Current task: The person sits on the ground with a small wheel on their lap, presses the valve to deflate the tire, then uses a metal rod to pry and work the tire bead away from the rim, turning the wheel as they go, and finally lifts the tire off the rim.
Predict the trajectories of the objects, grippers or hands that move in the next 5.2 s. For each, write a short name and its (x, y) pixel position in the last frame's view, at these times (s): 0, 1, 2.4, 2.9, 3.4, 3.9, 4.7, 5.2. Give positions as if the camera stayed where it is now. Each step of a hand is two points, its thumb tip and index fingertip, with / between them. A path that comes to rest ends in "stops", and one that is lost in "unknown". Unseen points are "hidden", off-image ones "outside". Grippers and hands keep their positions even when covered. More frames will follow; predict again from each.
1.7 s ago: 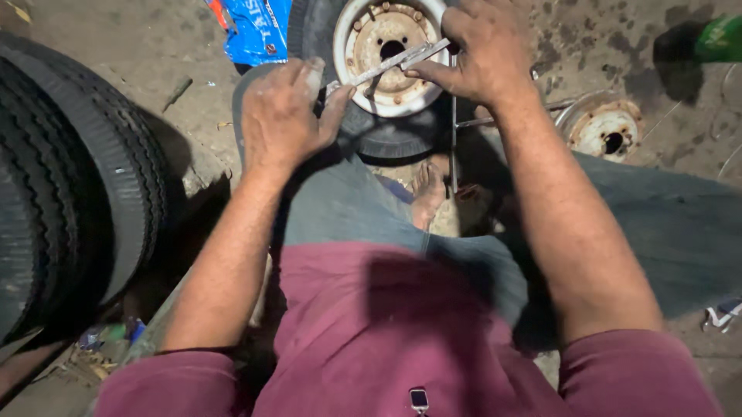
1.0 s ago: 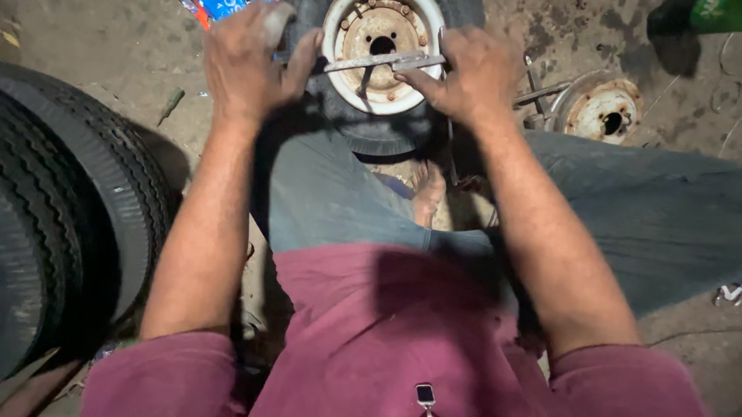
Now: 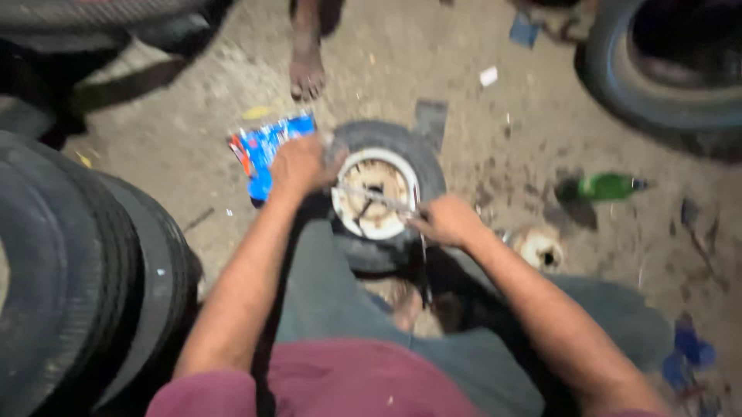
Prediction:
T-wrench with flat dark handle: (373, 197) (391, 214) (380, 234) (377, 228) (384, 224) (368, 223) (357, 218) (353, 217)
left hand: (347, 154)/(319, 150) (427, 133)/(418, 123) (439, 139)/(433, 107) (371, 253)/(359, 242) (375, 257)/(362, 241) (323, 225)/(309, 209) (306, 203)/(302, 195) (306, 195)/(302, 192)
right hand: (404, 222)/(423, 219) (385, 280)/(390, 280) (357, 258)/(350, 247) (391, 211)/(391, 171) (394, 212)/(398, 177) (380, 222)/(404, 189) (377, 219)/(410, 206) (377, 220)/(409, 205)

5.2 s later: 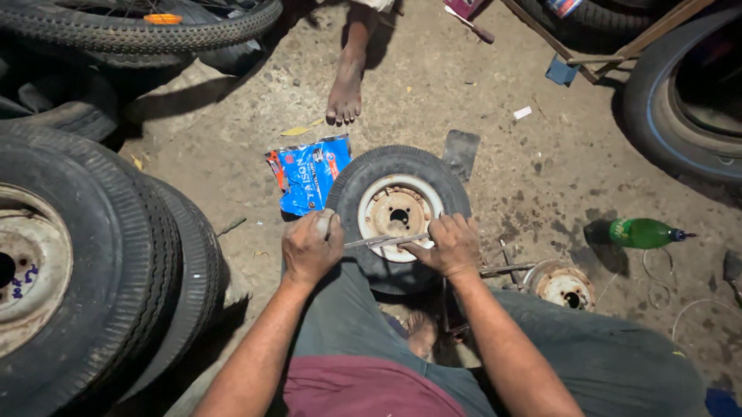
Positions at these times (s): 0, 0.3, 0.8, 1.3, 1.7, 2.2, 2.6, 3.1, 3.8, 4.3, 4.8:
T-wrench with flat dark handle: (378, 242) (379, 241) (382, 237) stops
left hand: (335, 217)/(332, 214) (336, 215)/(332, 209) (341, 207)/(334, 206) (335, 199)/(332, 200) (335, 190)/(331, 196) (330, 175)/(327, 175) (331, 174)/(328, 174) (337, 167)/(333, 168) (340, 161)/(334, 163) (328, 170)/(319, 176) (335, 169)/(323, 172)
right hand: (401, 246)/(434, 234) (398, 246)/(436, 242) (414, 243)/(437, 234) (425, 249)/(457, 246) (429, 247)/(456, 243) (426, 252)/(454, 252) (425, 249)/(454, 253) (424, 259)/(456, 262) (423, 256)/(452, 260) (421, 255)/(449, 258) (416, 252)/(444, 253)

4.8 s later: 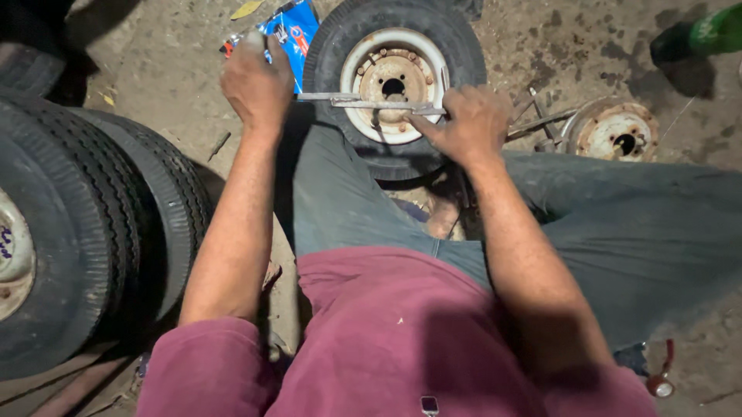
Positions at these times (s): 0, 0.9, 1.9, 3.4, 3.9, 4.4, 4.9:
T-wrench with flat dark handle: (365, 103) (366, 80) (232, 131) (216, 171) stops
left hand: (280, 32)/(269, 41) (380, 82)/(350, 73) (237, 147)/(230, 151) (249, 163)/(218, 172) (249, 164)/(216, 173) (248, 161)/(212, 171) (256, 168)/(205, 172)
right hand: (412, 120)/(446, 112) (552, 14)/(552, 48) (539, 15)/outside (400, 156)/(410, 131) (397, 147)/(405, 125) (401, 126)/(415, 113) (446, 136)/(475, 137)

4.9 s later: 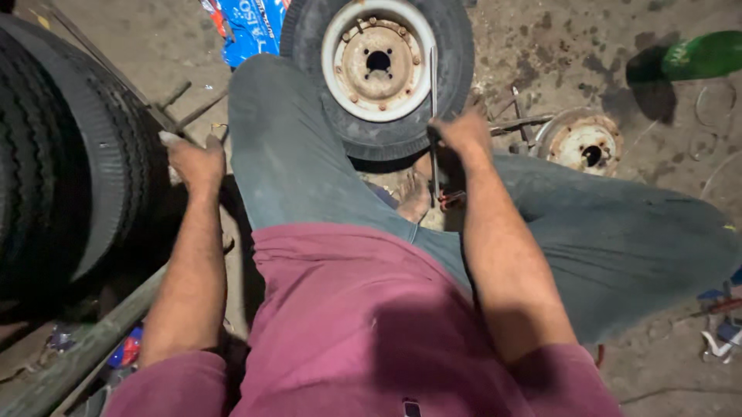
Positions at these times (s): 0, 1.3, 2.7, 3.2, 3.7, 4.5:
T-wrench with shiny round handle: (435, 130) (457, 76) (408, 72) (443, 78) (474, 24) (471, 9)
left hand: (215, 123)/(153, 119) (358, 92)/(359, 81) (402, 98)/(393, 98) (379, 117)/(382, 108) (385, 105)/(388, 98) (425, 53)/(414, 44)
right hand: (425, 120)/(453, 126) (451, 86)/(467, 91) (390, 60)/(381, 78) (424, 31)/(415, 61) (462, 31)/(470, 43) (455, 23)/(483, 27)

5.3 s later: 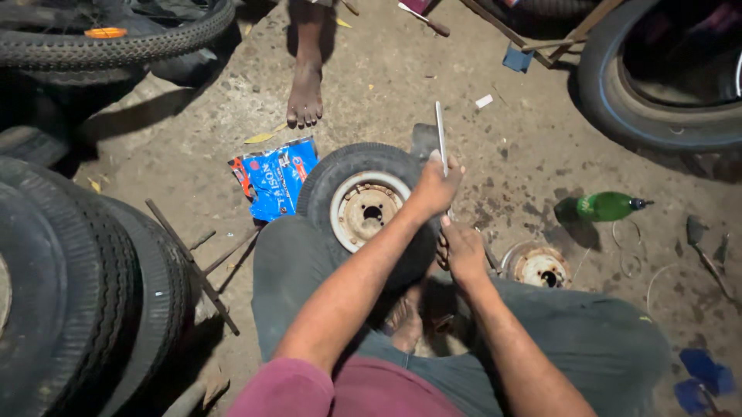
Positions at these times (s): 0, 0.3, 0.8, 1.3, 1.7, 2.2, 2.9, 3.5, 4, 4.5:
small tire on white rim: (371, 214) (371, 214) (371, 214) (371, 214) (374, 217) (369, 217) (396, 187) hidden hidden (377, 215)
T-wrench with shiny round handle: (446, 197) (448, 198) (455, 192) (488, 208) (548, 306) outside outside hidden hidden hidden
left hand: (464, 164)/(457, 170) (464, 166)/(459, 169) (484, 176)/(476, 178) (361, 186)/(358, 180) (359, 197)/(352, 196) (344, 217)/(337, 208) (332, 238)/(326, 219) (311, 239)/(311, 213) unknown
right hand: (447, 222)/(446, 245) (431, 234)/(437, 245) (429, 222)/(430, 230) (483, 239)/(479, 261) (665, 327)/(636, 338) (634, 402)/(600, 390) (495, 416)/(484, 414) (479, 404)/(484, 402) outside (525, 407)/(557, 410)

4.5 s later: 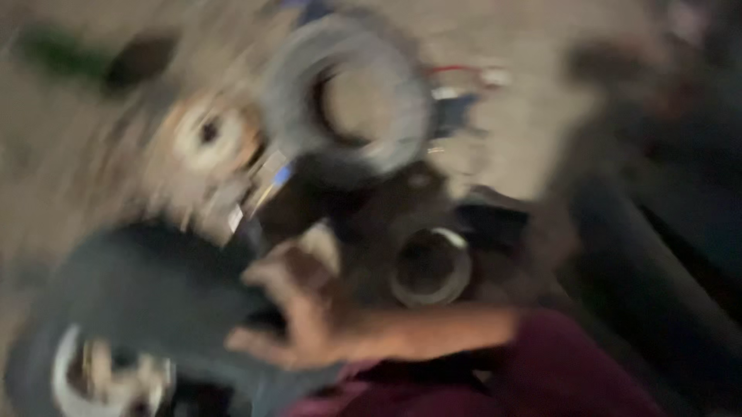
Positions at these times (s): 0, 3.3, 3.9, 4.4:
small tire on white rim: (110, 373) hidden (88, 363) (61, 388)
right hand: (254, 340)/(267, 284) (278, 304)/(273, 300) (352, 279)/(347, 274) (212, 120)/(205, 121)

